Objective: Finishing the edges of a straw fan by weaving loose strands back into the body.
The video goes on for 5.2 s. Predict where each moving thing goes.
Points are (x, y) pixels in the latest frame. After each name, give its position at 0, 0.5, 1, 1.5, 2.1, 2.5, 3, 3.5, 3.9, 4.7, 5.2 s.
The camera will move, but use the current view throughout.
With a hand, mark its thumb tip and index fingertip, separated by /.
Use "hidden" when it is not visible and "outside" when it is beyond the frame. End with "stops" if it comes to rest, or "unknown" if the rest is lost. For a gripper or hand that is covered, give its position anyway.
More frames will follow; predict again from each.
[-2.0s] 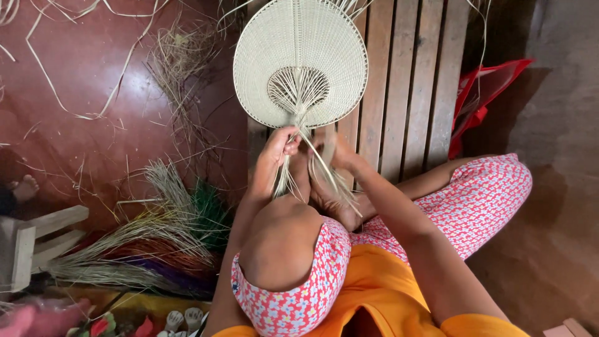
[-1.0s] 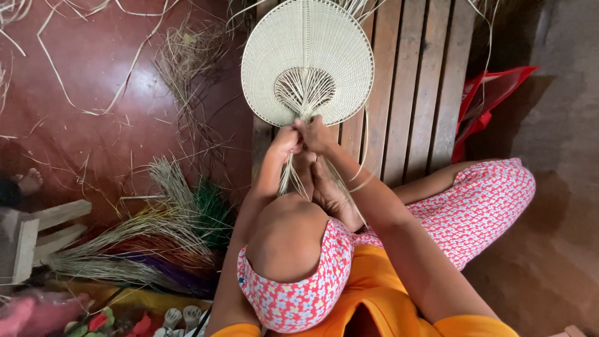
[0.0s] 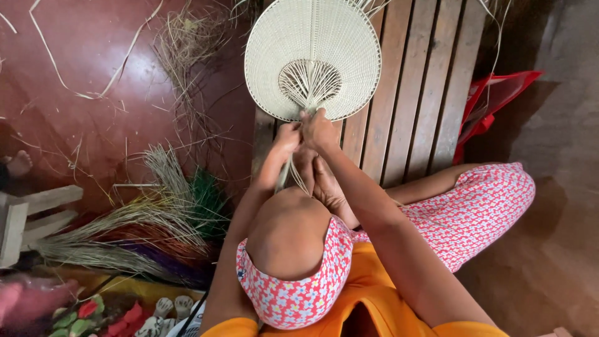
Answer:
left hand: (307, 125)/(309, 127) (259, 134)/(262, 116) (297, 121)/(293, 119) (302, 126)/(300, 127) (298, 128)/(295, 135) (314, 114)/(309, 123) (302, 122)/(303, 114) (290, 132)/(290, 131) (306, 132)/(308, 142) (223, 136)/(219, 140) (302, 112)/(303, 123)
right hand: (303, 115)/(317, 121) (306, 123)/(307, 128) (308, 123)/(309, 126) (307, 123)/(309, 126) (307, 124)/(309, 126) (307, 121)/(309, 128) (307, 122)/(307, 127) (307, 123)/(308, 127) (305, 123)/(307, 128) (304, 119)/(306, 126) (305, 123)/(311, 128)

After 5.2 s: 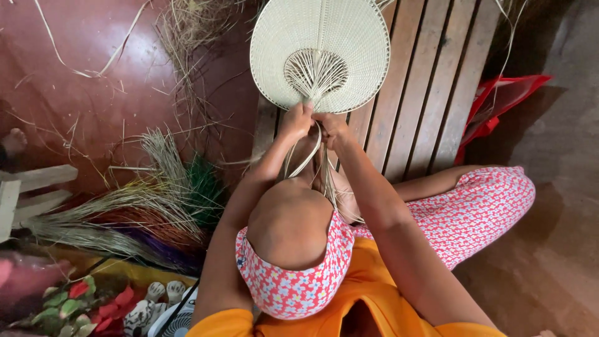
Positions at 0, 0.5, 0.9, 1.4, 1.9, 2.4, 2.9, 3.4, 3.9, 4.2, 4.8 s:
left hand: (311, 105)/(310, 116) (312, 110)/(311, 120) (315, 116)/(311, 127) (314, 117)/(313, 124) (323, 121)/(321, 124) (317, 112)/(316, 121) (316, 113)/(312, 122) (315, 122)/(312, 132) (314, 121)/(312, 121) (317, 120)/(316, 129) (313, 122)/(312, 128)
right hand: (313, 116)/(318, 122) (323, 151)/(326, 157) (349, 123)/(357, 102) (322, 131)/(319, 125) (312, 114)/(314, 121) (316, 117)/(314, 117) (306, 147)/(307, 149) (310, 176)/(305, 165) (317, 128)/(320, 134) (329, 126)/(332, 129) (305, 120)/(298, 111)

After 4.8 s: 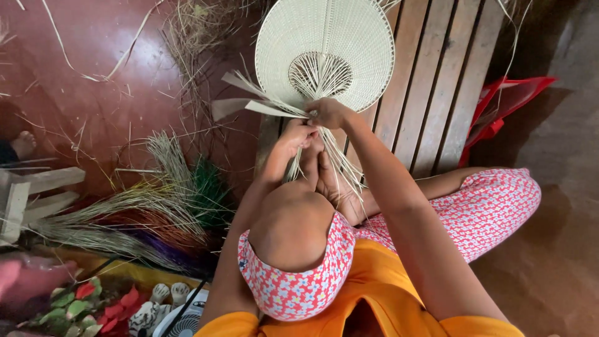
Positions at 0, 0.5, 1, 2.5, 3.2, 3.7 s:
round woven straw fan with loose strands: (325, 54) (325, 56) (323, 54) (325, 53) outside outside
left hand: (317, 125)/(316, 131) (321, 118)/(318, 123) (322, 120)/(320, 126) (318, 119)/(317, 122) (322, 74)/(332, 65) (329, 57)/(341, 47)
right hand: (309, 123)/(302, 115) (337, 122)/(333, 104) (318, 107)/(322, 116) (325, 121)/(323, 121) (346, 61)/(343, 69) (361, 42)/(352, 44)

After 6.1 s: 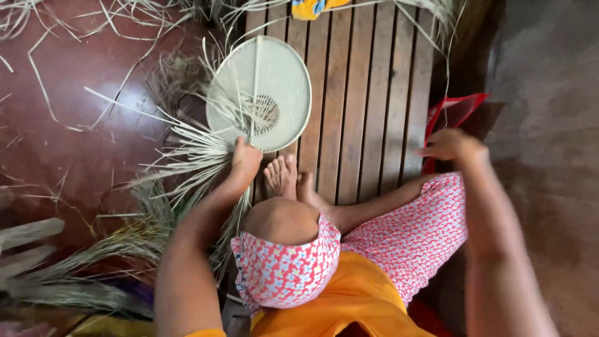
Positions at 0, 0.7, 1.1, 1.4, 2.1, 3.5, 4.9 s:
round woven straw fan with loose strands: (259, 95) (266, 86) (268, 79) (271, 78) (274, 79) (272, 90) (277, 89)
left hand: (252, 151)/(252, 158) (273, 139)/(273, 143) (278, 140)/(277, 143) (270, 152)/(271, 159) (259, 157)/(256, 155) (282, 138)/(243, 116) (126, 66)/(120, 68)
right hand: (415, 149)/(424, 142) (294, 164)/(290, 137) (294, 163)/(295, 137) (279, 154)/(277, 146) (292, 160)/(295, 153) (368, 89)/(401, 62) (427, 59)/(430, 62)

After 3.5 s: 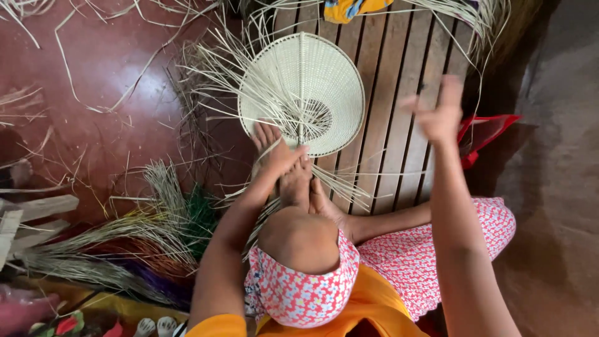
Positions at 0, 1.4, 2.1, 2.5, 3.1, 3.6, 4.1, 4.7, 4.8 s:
left hand: (308, 146)/(270, 120) (155, 62)/(149, 64) (278, 134)/(278, 135) (290, 190)/(286, 189) (296, 118)/(277, 103) (285, 136)/(275, 130) (267, 136)/(266, 135) (237, 113)/(241, 110) (171, 79)/(189, 65)
right hand: (404, 102)/(444, 76) (470, 71)/(471, 75) (373, 87)/(373, 95) (296, 139)/(288, 151) (288, 147)/(286, 148) (289, 132)/(281, 139) (314, 157)/(309, 149) (344, 184)/(326, 182) (355, 192)/(337, 188)

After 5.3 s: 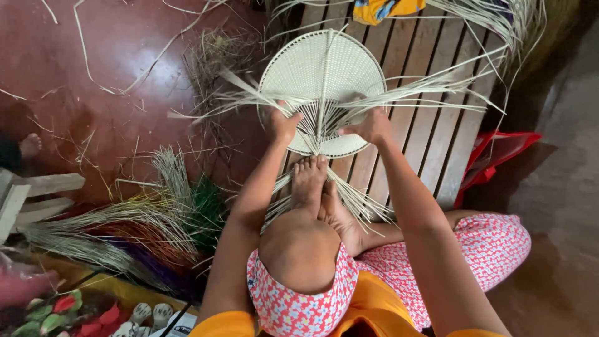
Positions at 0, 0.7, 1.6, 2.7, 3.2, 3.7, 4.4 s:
left hand: (301, 114)/(282, 102) (254, 102)/(253, 104) (286, 97)/(278, 73) (345, 91)/(339, 84) (322, 20)/(313, 18) (361, 146)/(368, 103) (385, 219)/(377, 211)
right hand: (335, 131)/(360, 95) (338, 77)/(342, 83) (354, 139)/(372, 117) (350, 102)/(354, 106) (418, 126)/(420, 128) (438, 126)/(442, 134) (346, 140)/(354, 147)

